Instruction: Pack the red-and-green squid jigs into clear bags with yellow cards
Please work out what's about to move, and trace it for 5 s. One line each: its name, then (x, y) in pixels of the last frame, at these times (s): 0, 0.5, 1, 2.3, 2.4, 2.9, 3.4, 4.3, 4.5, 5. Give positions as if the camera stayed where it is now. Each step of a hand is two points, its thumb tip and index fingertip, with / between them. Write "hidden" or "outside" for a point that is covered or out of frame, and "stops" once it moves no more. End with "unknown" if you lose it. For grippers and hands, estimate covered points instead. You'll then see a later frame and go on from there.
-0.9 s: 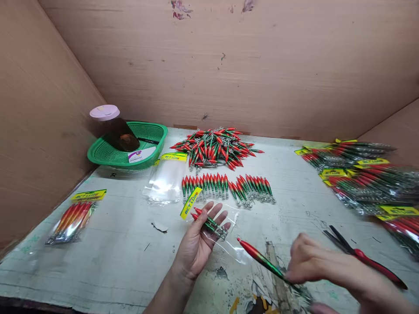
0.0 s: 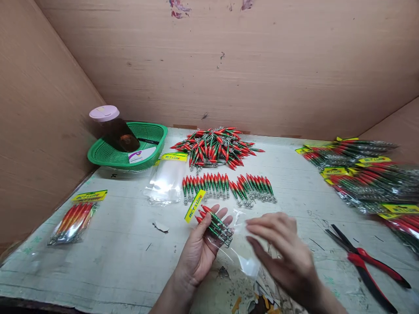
red-and-green squid jig: (216, 220) (213, 221) (214, 220) (212, 225) (212, 226) (214, 223) (215, 224) (215, 226) (216, 227) (218, 228)
red-and-green squid jig: hidden (272, 188) hidden (215, 220) (215, 221) (217, 218) (218, 219) (218, 221) (220, 222) (222, 224)
red-and-green squid jig: hidden hidden hidden (265, 186) (265, 186) (284, 187) (257, 252) (231, 223) stops
red-and-green squid jig: hidden hidden hidden (262, 186) (262, 186) (267, 201) (276, 214) stops
left hand: (211, 213)/(216, 206) (208, 215)/(211, 207) (212, 213)/(214, 206) (209, 217)/(210, 209) (210, 217)/(211, 209) (211, 216)/(212, 208) (213, 215)/(213, 208) (213, 216)/(215, 208) (215, 217)/(218, 210) (217, 218)/(219, 213)
right hand: (257, 229)/(250, 225) (275, 202)/(274, 199) unknown

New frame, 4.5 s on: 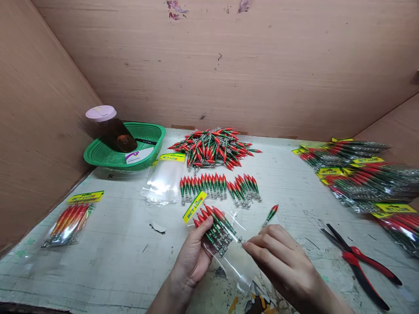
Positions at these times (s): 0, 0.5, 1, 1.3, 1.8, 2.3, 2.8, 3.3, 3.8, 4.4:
red-and-green squid jig: (209, 232) (211, 234) (209, 235) (210, 236) (210, 235) (211, 236) (213, 238) (213, 238) (215, 239) (216, 237)
red-and-green squid jig: (213, 228) (215, 229) (212, 230) (214, 230) (213, 230) (214, 231) (216, 234) (217, 233) (219, 234) (221, 235)
red-and-green squid jig: (217, 223) (219, 225) (216, 224) (218, 226) (217, 225) (218, 227) (220, 229) (221, 229) (223, 230) (225, 234)
red-and-green squid jig: (227, 223) (227, 223) (223, 224) (225, 224) (224, 222) (224, 222) (225, 224) (225, 224) (228, 226) (230, 233)
left hand: (212, 218)/(215, 211) (214, 219)/(216, 213) (214, 220)/(214, 214) (215, 220)/(214, 215) (214, 221)/(212, 216) (215, 220)/(213, 215) (219, 222)/(216, 217) (222, 223)/(217, 218) (227, 224)/(221, 220) (230, 241)/(212, 213)
right hand: (257, 253)/(243, 251) (253, 241)/(250, 250) (247, 245)/(242, 247) (250, 247)/(245, 247) (248, 240)/(246, 240) (247, 240)/(246, 243) (252, 243)/(248, 242) (252, 249)/(246, 243) (251, 248)/(249, 247) (242, 259)/(244, 270)

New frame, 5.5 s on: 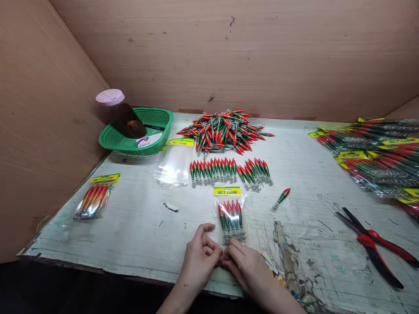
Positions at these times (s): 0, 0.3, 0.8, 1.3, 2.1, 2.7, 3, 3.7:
left hand: (222, 247)/(214, 229) (221, 246)/(213, 231) (220, 248)/(213, 233) (215, 244)/(217, 234) (220, 250)/(226, 256) (220, 244)/(226, 248) (220, 242)/(226, 248) (218, 231)/(221, 240)
right hand: (225, 257)/(225, 264) (268, 253)/(270, 265) (223, 259)/(224, 265) (341, 237)/(341, 227) (259, 258)/(247, 254) (255, 259)/(243, 257) (256, 253)/(247, 255) (247, 232)/(246, 243)

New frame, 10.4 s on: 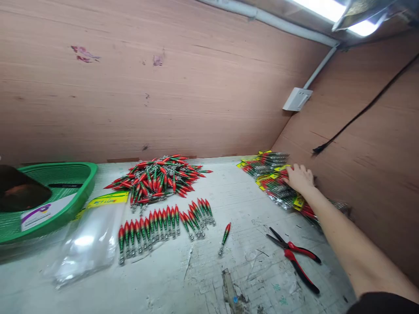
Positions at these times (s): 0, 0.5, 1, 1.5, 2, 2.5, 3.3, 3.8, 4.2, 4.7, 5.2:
red-and-green squid jig: (225, 237) (225, 237) (225, 237) (225, 237) (224, 238) (184, 298) (176, 300) (159, 277) (173, 279) (168, 278) (162, 274)
clear bag with yellow card: (92, 237) (107, 230) (95, 234) (128, 271) (148, 280) (155, 281) (161, 282) (152, 282) (155, 292) (160, 294) (154, 295)
right hand: (282, 174)/(289, 171) (237, 226)/(233, 209) (222, 246)/(221, 241) (215, 225)/(213, 219) (220, 253)/(219, 250) outside outside (198, 292)/(171, 291) (194, 298)/(178, 284) (183, 312)/(180, 283) (187, 284)/(192, 279)

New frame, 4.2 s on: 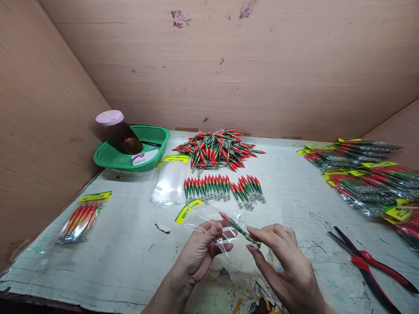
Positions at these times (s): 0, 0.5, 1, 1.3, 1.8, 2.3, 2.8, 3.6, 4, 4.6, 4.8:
red-and-green squid jig: (236, 227) (230, 225) (224, 222) (218, 221) (217, 225) (208, 227) (213, 242) (204, 227) (204, 226) (205, 229) (203, 229)
clear bag with yellow card: (211, 232) (214, 235) (211, 234) (205, 233) (204, 232) (208, 231) (222, 235) (211, 230) (214, 228) (215, 228) (214, 231)
red-and-green squid jig: hidden hidden hidden hidden hidden hidden (256, 188) (266, 188) (241, 255) (212, 221) (210, 225)
left hand: (223, 223)/(227, 223) (224, 226)/(225, 232) (228, 231)/(220, 241) (231, 236)/(223, 242) (233, 239)/(231, 224) (211, 221)/(224, 218) (214, 225)/(219, 216) (207, 215)/(210, 206) (208, 212)/(216, 204) (211, 216)/(222, 210) (209, 217)/(218, 210)
right hand: (256, 246)/(248, 230) (249, 251)/(247, 231) (250, 234)/(253, 233) (244, 238)/(243, 232) (243, 241)/(241, 238) (240, 244)/(230, 237) (247, 231)/(244, 239) (271, 201)/(270, 200) (271, 292)/(261, 286) (240, 251)/(227, 241) (261, 229)/(254, 222)

